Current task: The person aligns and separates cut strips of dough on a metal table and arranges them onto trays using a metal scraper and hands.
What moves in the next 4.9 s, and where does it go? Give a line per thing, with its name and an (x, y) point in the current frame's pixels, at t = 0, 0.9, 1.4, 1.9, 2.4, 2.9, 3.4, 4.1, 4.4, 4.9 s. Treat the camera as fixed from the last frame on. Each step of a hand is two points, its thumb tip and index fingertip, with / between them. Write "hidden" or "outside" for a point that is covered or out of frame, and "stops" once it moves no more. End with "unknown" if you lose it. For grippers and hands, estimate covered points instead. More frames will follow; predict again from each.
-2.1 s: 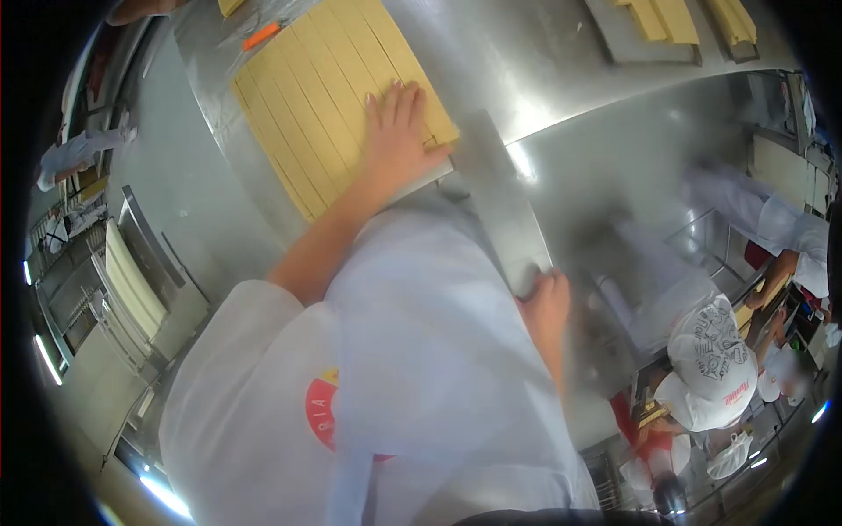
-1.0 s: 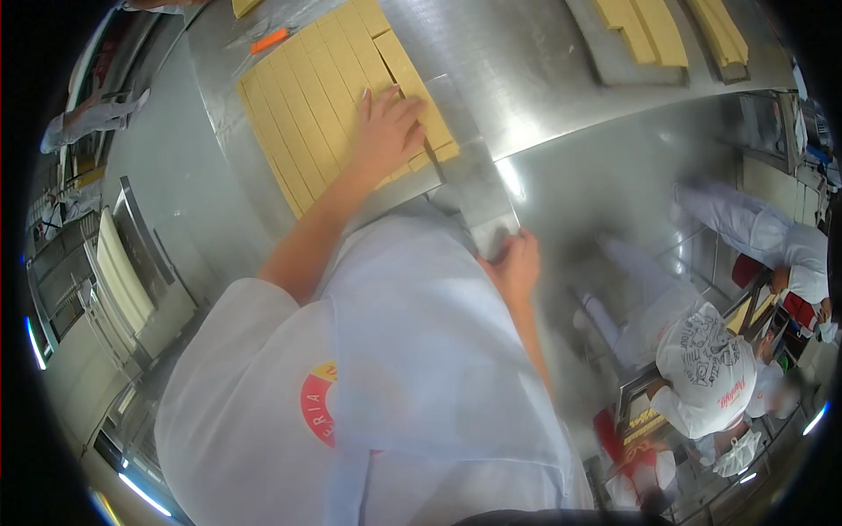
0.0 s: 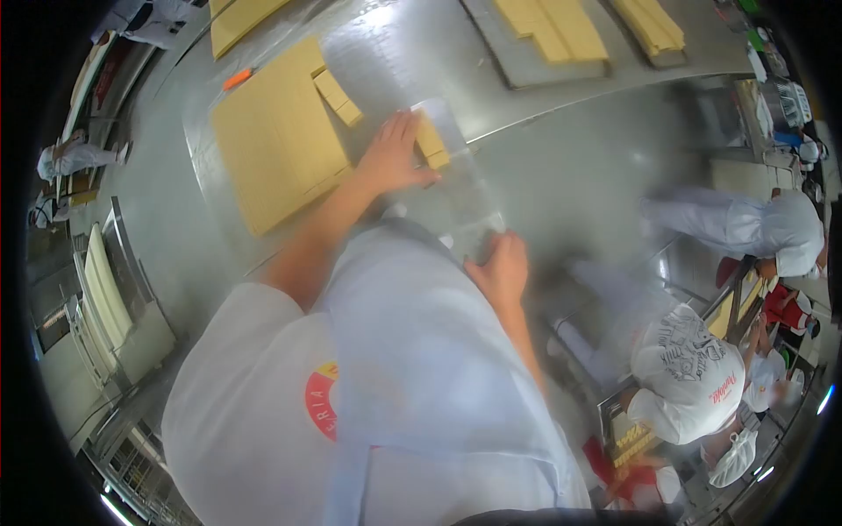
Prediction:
long metal scraper: (463, 184) (592, 127) (653, 127) (643, 80) (612, 40) stops
short strip of cut dough: (429, 141) (547, 55) (538, 53) (543, 55) (547, 49) (539, 46) stops
small dough piece: hidden hidden hidden hidden hidden hidden (531, 76) (476, 78) (455, 77) (458, 77)
left hand: (434, 174)/(415, 113) (554, 70)/(543, 26) (551, 72)/(528, 37) (549, 72)/(531, 39) (565, 67)/(540, 41) (554, 68)/(534, 53) (550, 69)/(527, 54) (495, 66)/(474, 58) (471, 62)/(450, 53) (547, 58)/(527, 31)
right hand: (472, 259)/(494, 241) (608, 197)/(631, 181) (667, 200)/(686, 190) (664, 136)/(678, 125) (631, 84)/(643, 70) (628, 77)/(633, 54) (636, 68)/(637, 45) (607, 47)/(603, 26) (560, 57)/(551, 37) (600, 36)/(605, 37)

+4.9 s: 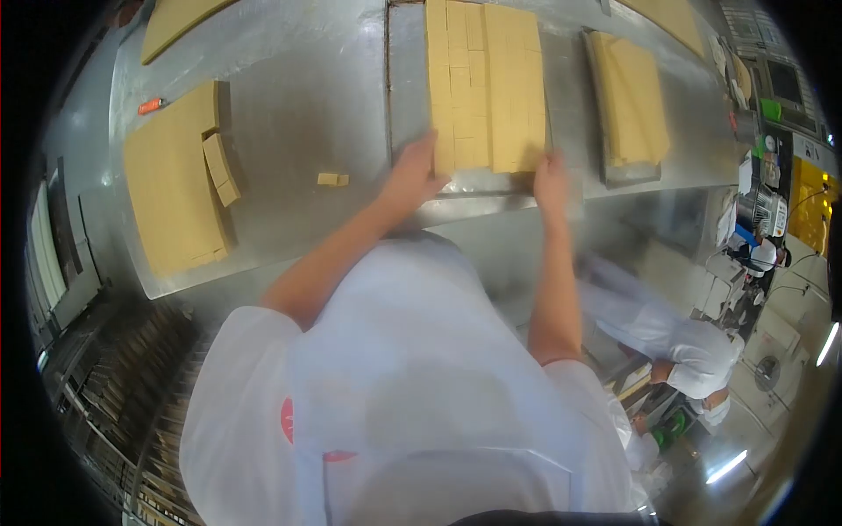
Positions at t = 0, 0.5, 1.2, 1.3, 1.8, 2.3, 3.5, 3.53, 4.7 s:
long metal scraper: (570, 138) (570, 138) (572, 154) (574, 161) (513, 192) (379, 245) (375, 284) (371, 283) (323, 337)
small dough piece: (333, 179) (333, 179) (333, 179) (333, 179) (333, 179) (338, 180) (258, 194) (256, 196) hidden
short strip of cut dough: (221, 168) (221, 168) (221, 168) (221, 168) (201, 166) (189, 299) stops
left hand: (444, 177)/(436, 132) (426, 125)/(412, 92) (321, 179)/(307, 151) (283, 202)/(263, 168) (225, 192)/(215, 162) (296, 212)/(304, 184) (247, 216)/(246, 196) (247, 217)/(247, 197) (244, 234)/(247, 213)
right hand: (539, 152)/(551, 147) (564, 167)/(583, 158) (555, 231)/(588, 206) (557, 245)/(591, 223) (456, 291)/(504, 277) (331, 339)/(373, 328) (355, 365)/(383, 350) (355, 364)/(382, 349) (294, 399)/(327, 397)

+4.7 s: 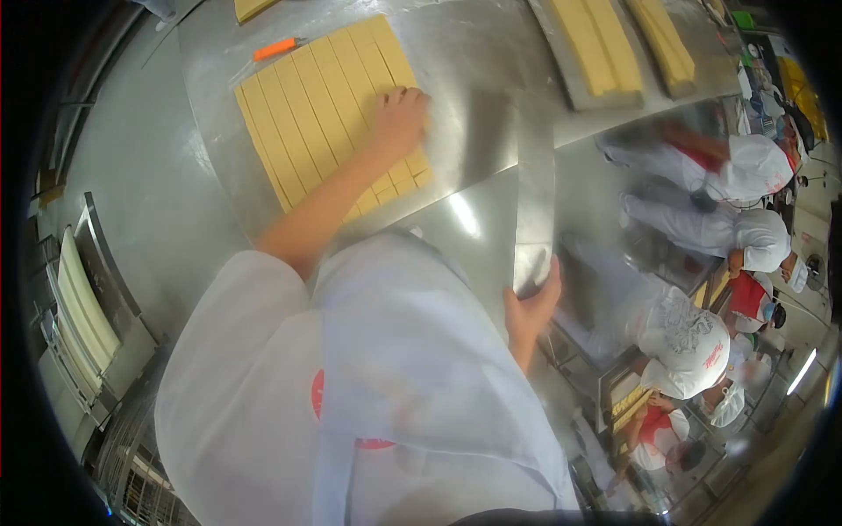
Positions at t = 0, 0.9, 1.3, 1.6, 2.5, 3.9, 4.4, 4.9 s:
long metal scraper: (534, 197) (534, 250) (529, 236) (533, 228) (499, 240) (513, 247) (489, 256) (473, 260)
left hand: (417, 129)/(426, 101) (428, 196)/(424, 183) (452, 181)/(450, 168) (444, 137)/(441, 123) (426, 177)/(431, 157) (442, 144)/(443, 132) (421, 152)/(431, 125) (394, 195)/(390, 164)
right hand: (510, 288)/(555, 258) (514, 330)/(551, 305) (515, 321)/(551, 291) (516, 314)/(553, 286) (510, 323)/(535, 289) (511, 327)/(546, 299) (506, 332)/(531, 299) (501, 335)/(517, 307)

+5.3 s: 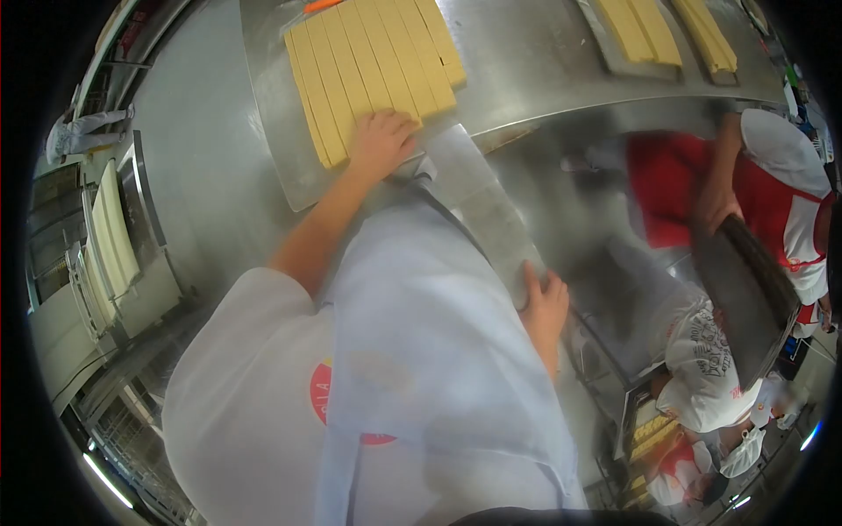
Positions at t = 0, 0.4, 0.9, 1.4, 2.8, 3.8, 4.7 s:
long metal scraper: (484, 210) (519, 215) (538, 196) (534, 188) (520, 207) (543, 205) (515, 186)
left hand: (413, 141)/(416, 126) (415, 141)/(422, 126) (469, 92)/(473, 83) (462, 96)/(463, 90) (389, 132)/(396, 120) (471, 104)/(472, 94) (453, 96)/(466, 77)
right hand: (514, 300)/(530, 262) (524, 309)/(546, 272) (526, 292)/(556, 259) (519, 285)/(551, 252) (519, 304)/(544, 271) (534, 302)/(561, 268) (532, 285)/(551, 242)

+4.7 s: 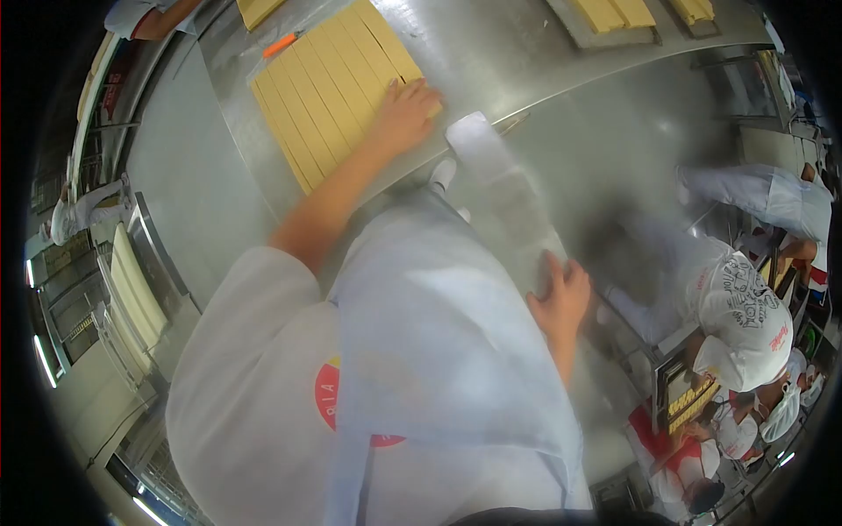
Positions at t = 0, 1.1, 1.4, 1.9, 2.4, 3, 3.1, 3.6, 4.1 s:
long metal scraper: (507, 201) (446, 192) (425, 167) (411, 136) (408, 127) (410, 125) (406, 123) (403, 124) (406, 110)
bunch of long dough strips: (387, 63) (387, 63) (387, 63) (387, 63) (376, 58) (376, 46) (375, 45) (373, 56) (376, 57)
left hand: (431, 119)/(439, 96) (402, 123)/(424, 98) (412, 91)/(420, 76) (393, 35)/(397, 30) outside (404, 68)/(402, 64) (400, 74)/(397, 69) (344, 3)/outside (364, 6)/outside
right hand: (538, 294)/(549, 253) (478, 284)/(489, 239) (447, 250)/(460, 205) (418, 190)/(428, 145) (409, 165)/(422, 125) (405, 156)/(421, 118) (401, 154)/(416, 116) (399, 154)/(415, 118) (403, 142)/(417, 101)

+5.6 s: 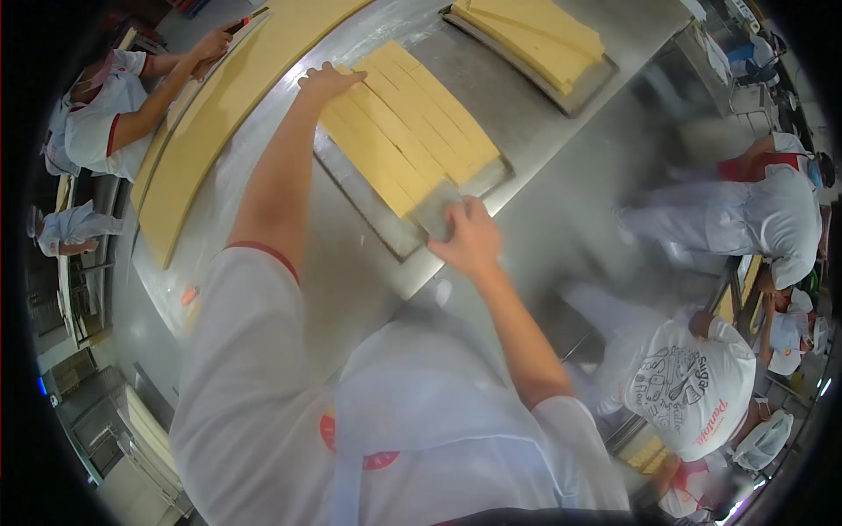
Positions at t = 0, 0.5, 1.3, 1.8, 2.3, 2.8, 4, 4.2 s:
long metal scraper: (435, 209) (434, 211) (444, 206) (450, 234) (517, 296) (574, 282) (614, 214) (642, 184)
bunch of long dough strips: (378, 145) (382, 139) (384, 134) (391, 136) (393, 151) (390, 147) (402, 121) (402, 121)
left hand: (365, 80)/(326, 68) (351, 91)/(335, 77) (437, 202)/(430, 166) (434, 192)/(432, 164) (435, 187)/(430, 161) (428, 156)/(406, 124) (541, 129)/(542, 112) (609, 191)/(604, 187)
right hand: (439, 239)/(451, 216) (431, 245)/(449, 220) (430, 245)/(452, 216) (463, 290)/(483, 266) (539, 372)/(560, 363) (556, 351)/(582, 344) (588, 288)/(617, 277) (614, 271)/(643, 260)

